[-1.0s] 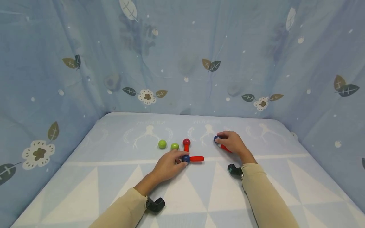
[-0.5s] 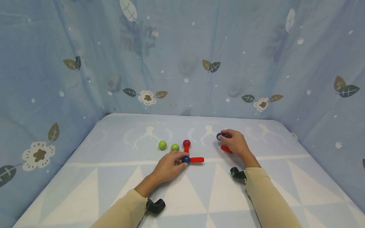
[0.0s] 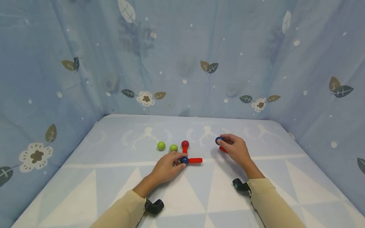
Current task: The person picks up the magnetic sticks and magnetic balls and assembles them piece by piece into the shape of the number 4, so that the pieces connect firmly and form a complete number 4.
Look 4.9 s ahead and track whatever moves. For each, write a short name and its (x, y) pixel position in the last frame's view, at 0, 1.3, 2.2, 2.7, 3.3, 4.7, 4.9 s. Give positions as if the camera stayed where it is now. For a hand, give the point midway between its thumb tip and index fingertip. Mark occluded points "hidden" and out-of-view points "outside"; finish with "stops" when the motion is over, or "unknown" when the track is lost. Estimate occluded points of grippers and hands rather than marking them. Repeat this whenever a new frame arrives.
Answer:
blue magnetic ball: (219, 141) (217, 150) (212, 155) (209, 159) stops
right hand: (218, 139) (215, 149) (209, 155) (206, 159) (204, 160) (206, 158) (210, 154)

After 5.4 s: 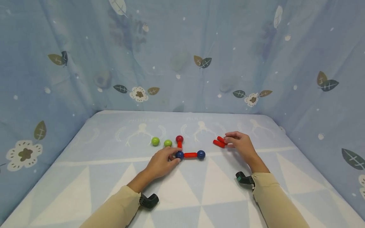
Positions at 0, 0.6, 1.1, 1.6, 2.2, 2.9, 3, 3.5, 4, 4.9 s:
red magnetic stick: (222, 140) (222, 140) (222, 140) (224, 141) (226, 143) (223, 134) (222, 134) (213, 137) (201, 142) (200, 144)
right hand: (223, 136) (226, 139) (224, 141) (225, 142) (225, 145) (223, 132) (222, 132) (213, 136) (201, 141) (199, 143)

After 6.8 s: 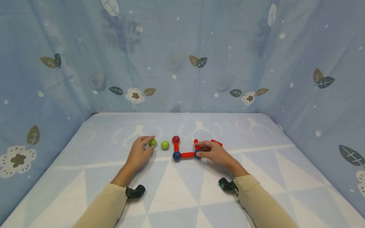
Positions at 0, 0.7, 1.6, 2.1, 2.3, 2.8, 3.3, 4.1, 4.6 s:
green magnetic ball: (152, 143) (151, 142) (153, 141) (160, 138) (168, 133) (180, 131) (189, 133) (193, 136) (194, 137)
left hand: (152, 141) (150, 142) (152, 140) (158, 136) (166, 132) (180, 131) (190, 133) (192, 135) (193, 136)

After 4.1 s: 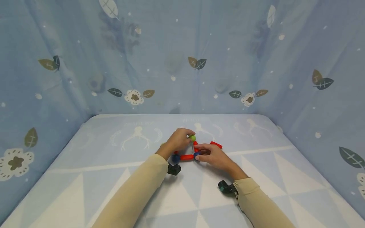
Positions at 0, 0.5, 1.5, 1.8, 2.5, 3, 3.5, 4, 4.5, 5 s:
left hand: (192, 137) (192, 137) (191, 139) (191, 139) (190, 131) (187, 133) (180, 143) (175, 152) (177, 158) (177, 158)

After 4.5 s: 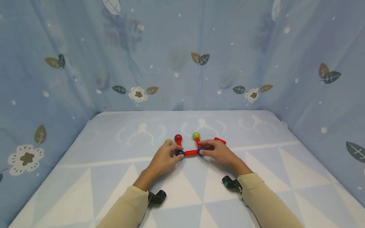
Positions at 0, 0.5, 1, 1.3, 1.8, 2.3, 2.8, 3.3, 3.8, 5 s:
red magnetic stick: (220, 141) (220, 141) (220, 141) (220, 141) (220, 141) (219, 140) (220, 143) (220, 139) (217, 144) (211, 154)
right hand: (197, 148) (201, 144) (215, 135) (221, 133) (219, 137) (220, 141) (218, 143) (219, 138) (215, 141) (209, 150)

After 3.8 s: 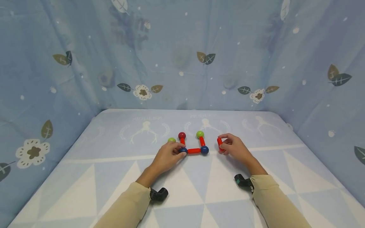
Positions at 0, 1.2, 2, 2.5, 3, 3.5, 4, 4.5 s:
red magnetic stick: (220, 144) (214, 154) (211, 158) stops
right hand: (218, 141) (212, 150) (208, 154) (207, 154) stops

